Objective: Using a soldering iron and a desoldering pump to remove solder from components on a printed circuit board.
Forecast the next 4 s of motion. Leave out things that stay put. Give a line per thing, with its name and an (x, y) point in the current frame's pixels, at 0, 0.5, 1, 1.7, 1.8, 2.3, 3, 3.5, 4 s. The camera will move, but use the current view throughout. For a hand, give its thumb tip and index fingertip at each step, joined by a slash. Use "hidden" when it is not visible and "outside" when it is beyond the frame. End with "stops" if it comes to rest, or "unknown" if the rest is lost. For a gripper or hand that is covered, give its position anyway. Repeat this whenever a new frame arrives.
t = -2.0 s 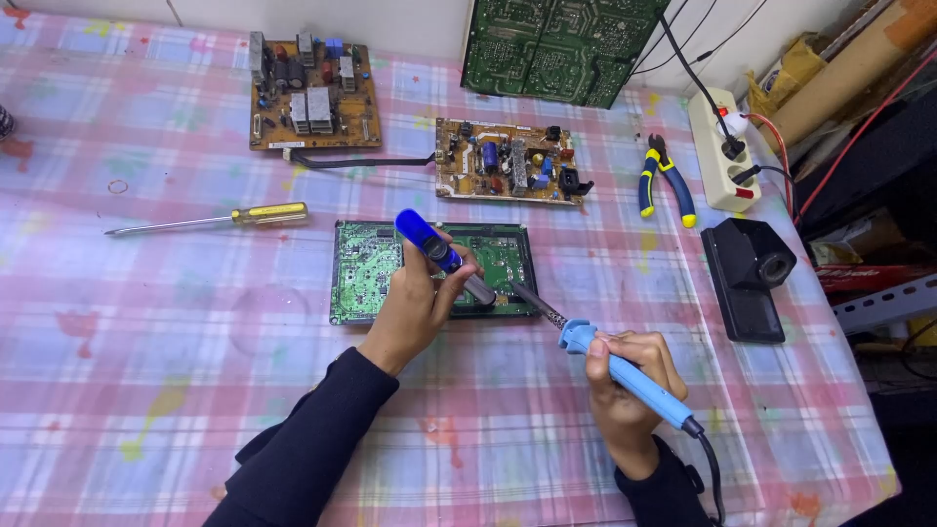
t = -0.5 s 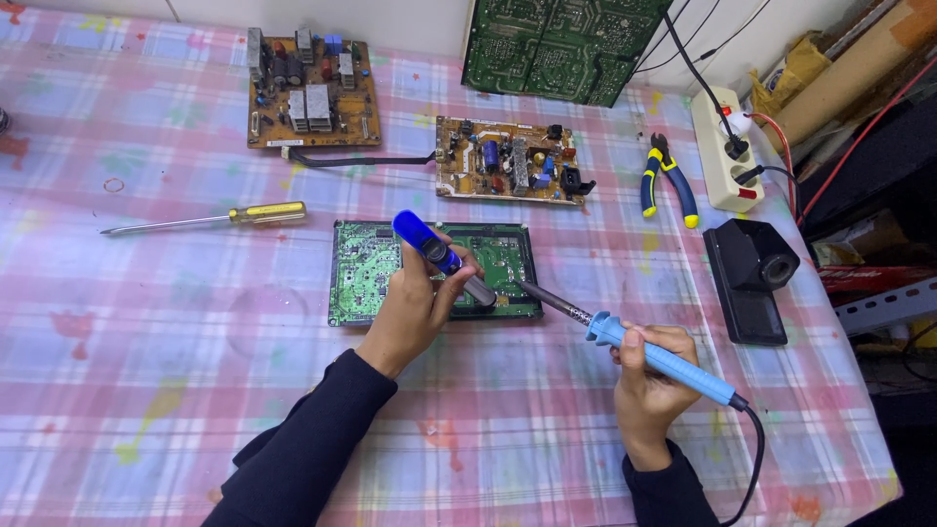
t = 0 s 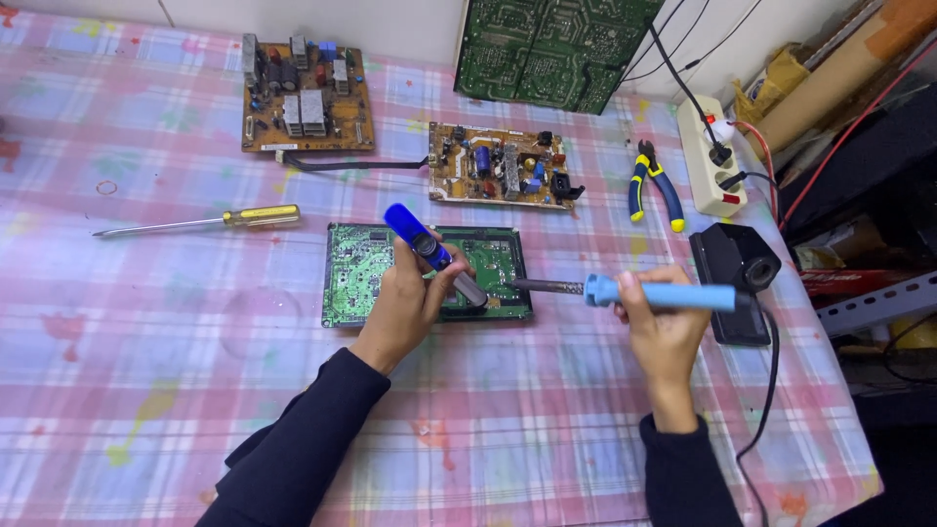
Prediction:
light blue soldering iron: (627, 291) (606, 223) (596, 228) (632, 279) (634, 288) (654, 288) (662, 289) (640, 293) (628, 295)
blue and grey desoldering pump: (435, 256) (434, 257) (435, 258) (454, 268) (455, 269) (466, 266) (477, 240) (386, 284) (384, 296)
left hand: (460, 265)/(440, 242) (458, 265)/(438, 243) (457, 267)/(440, 245) (469, 279)/(460, 257) (471, 280)/(461, 257) (481, 281)/(477, 255) (501, 256)/(495, 223) (474, 324)/(424, 284) (434, 294)/(401, 297)
right hand: (620, 270)/(629, 287) (584, 209)/(594, 215) (567, 229)/(575, 220) (623, 263)/(629, 271) (628, 269)/(634, 279) (662, 273)/(668, 279) (677, 274)/(677, 283) (651, 276)/(649, 285) (640, 279)/(636, 290)

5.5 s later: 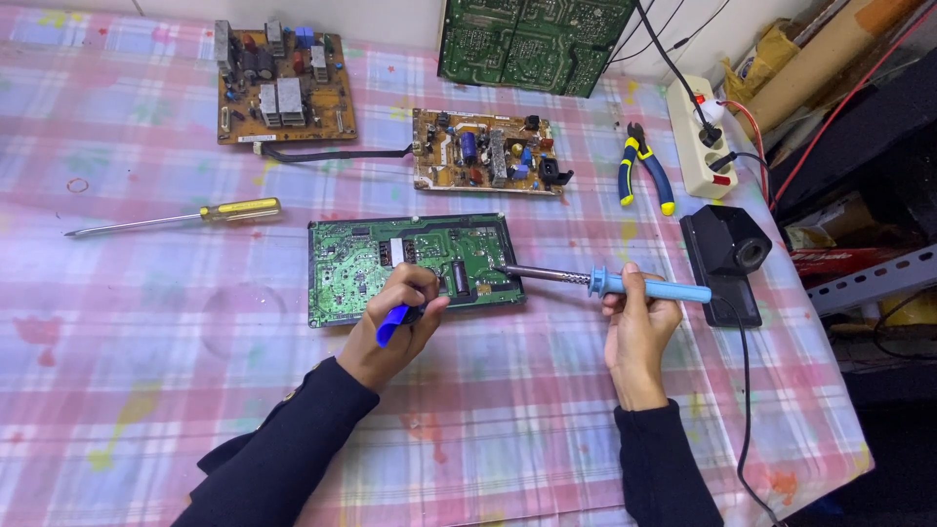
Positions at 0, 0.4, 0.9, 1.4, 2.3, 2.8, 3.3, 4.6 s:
left hand: (446, 300)/(419, 306) (447, 299)/(422, 302) (448, 299)/(423, 300) (452, 301)/(430, 303) (440, 281)/(415, 280) (448, 285)/(423, 284) (448, 287)/(426, 285) (457, 299)/(432, 294)

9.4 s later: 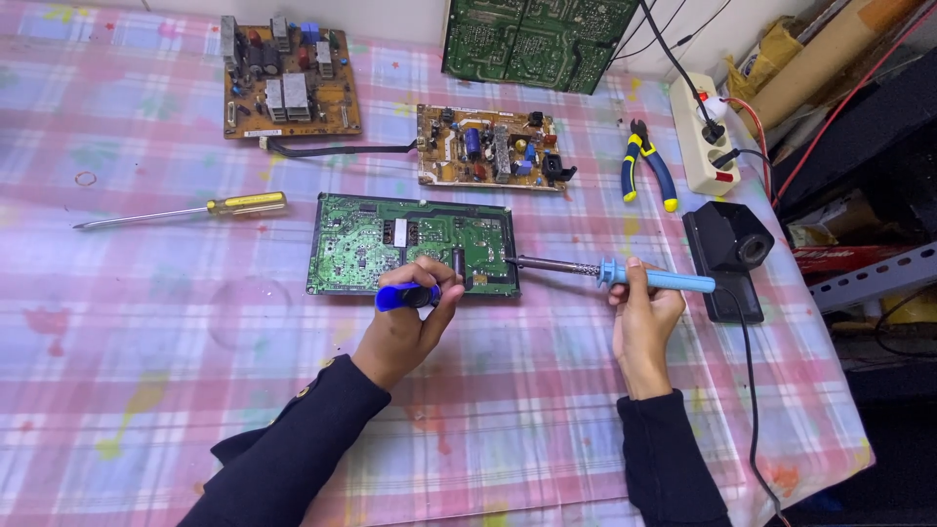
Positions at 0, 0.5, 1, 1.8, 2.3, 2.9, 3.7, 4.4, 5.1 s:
blue and grey desoldering pump: (413, 296) (416, 310) (414, 320) (433, 289) (463, 242) (459, 250) (468, 273) (468, 274) (451, 221)
left hand: (457, 289)/(432, 284) (468, 299)/(443, 299) (463, 308)/(436, 314) (479, 288)/(457, 277) (500, 256)/(471, 230) (486, 260)/(461, 238) (495, 293)/(479, 263) (498, 291)/(480, 262) (471, 231)/(451, 213)

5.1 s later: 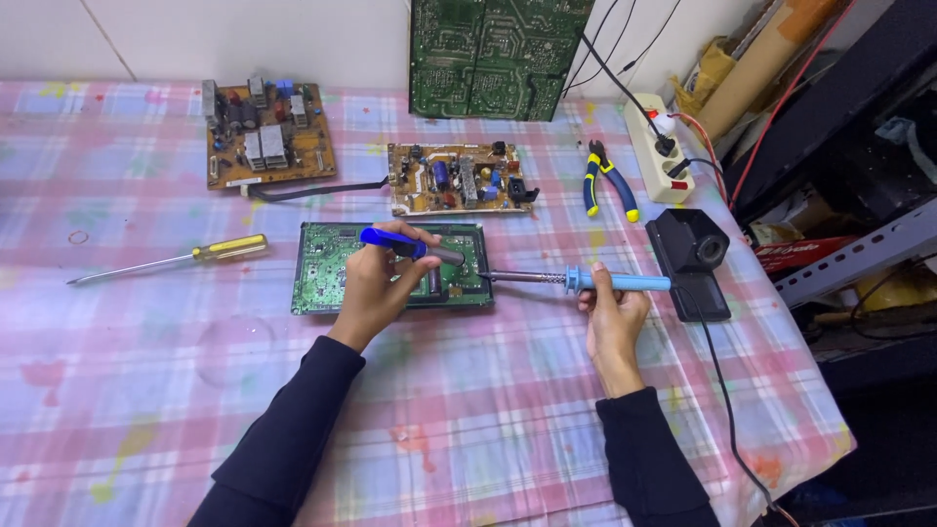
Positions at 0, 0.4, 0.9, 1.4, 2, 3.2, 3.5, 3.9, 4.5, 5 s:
light blue soldering iron: (586, 280) (584, 266) (582, 254) (584, 261) (585, 261) (603, 265) (596, 267) (586, 265) stops
blue and grey desoldering pump: (413, 247) (407, 253) (407, 257) (408, 258) (420, 259) (442, 188) (367, 282) (343, 295) (323, 300) (317, 301)
left hand: (433, 254)/(412, 239) (428, 259)/(407, 244) (432, 262)/(410, 247) (431, 264)/(409, 248) (440, 262)/(419, 247) (470, 220)/(449, 193) (376, 281)/(372, 268) (417, 341)/(372, 307) (363, 294)/(345, 291) (342, 295)/(332, 302)
right hand: (595, 265)/(596, 283) (595, 249)/(599, 265) (586, 239)/(595, 246) (591, 245)/(597, 251) (598, 244)/(599, 255) (619, 248)/(618, 262) (609, 248)/(610, 262) stops

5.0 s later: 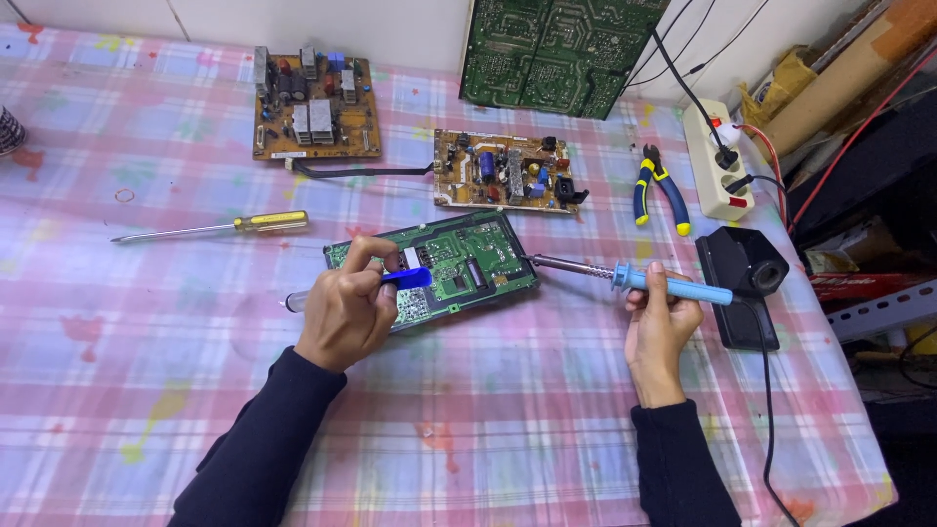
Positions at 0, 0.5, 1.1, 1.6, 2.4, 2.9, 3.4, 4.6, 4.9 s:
light blue soldering iron: (635, 278) (636, 278) (635, 279) (642, 288) (620, 286) (589, 211) (557, 191) stops
blue and grey desoldering pump: (360, 290) (325, 255) (364, 295) (378, 292) (406, 279) (402, 277) (357, 240) (398, 254) (399, 255)
left hand: (385, 286)/(375, 292) (349, 243)/(351, 218) (412, 325)/(383, 290) (391, 298)/(377, 300) (429, 278)/(421, 271) (426, 275)/(420, 269) (381, 240)/(346, 210) (413, 258)/(386, 239) (414, 259)/(387, 240)
right hand: (655, 261)/(653, 273) (655, 262)/(653, 273) (655, 264)/(651, 272) (661, 267)/(661, 282) (638, 268)/(635, 279) (565, 205)/(582, 204) (536, 199)/(542, 182) (530, 205)/(543, 180) (530, 211)/(536, 187)

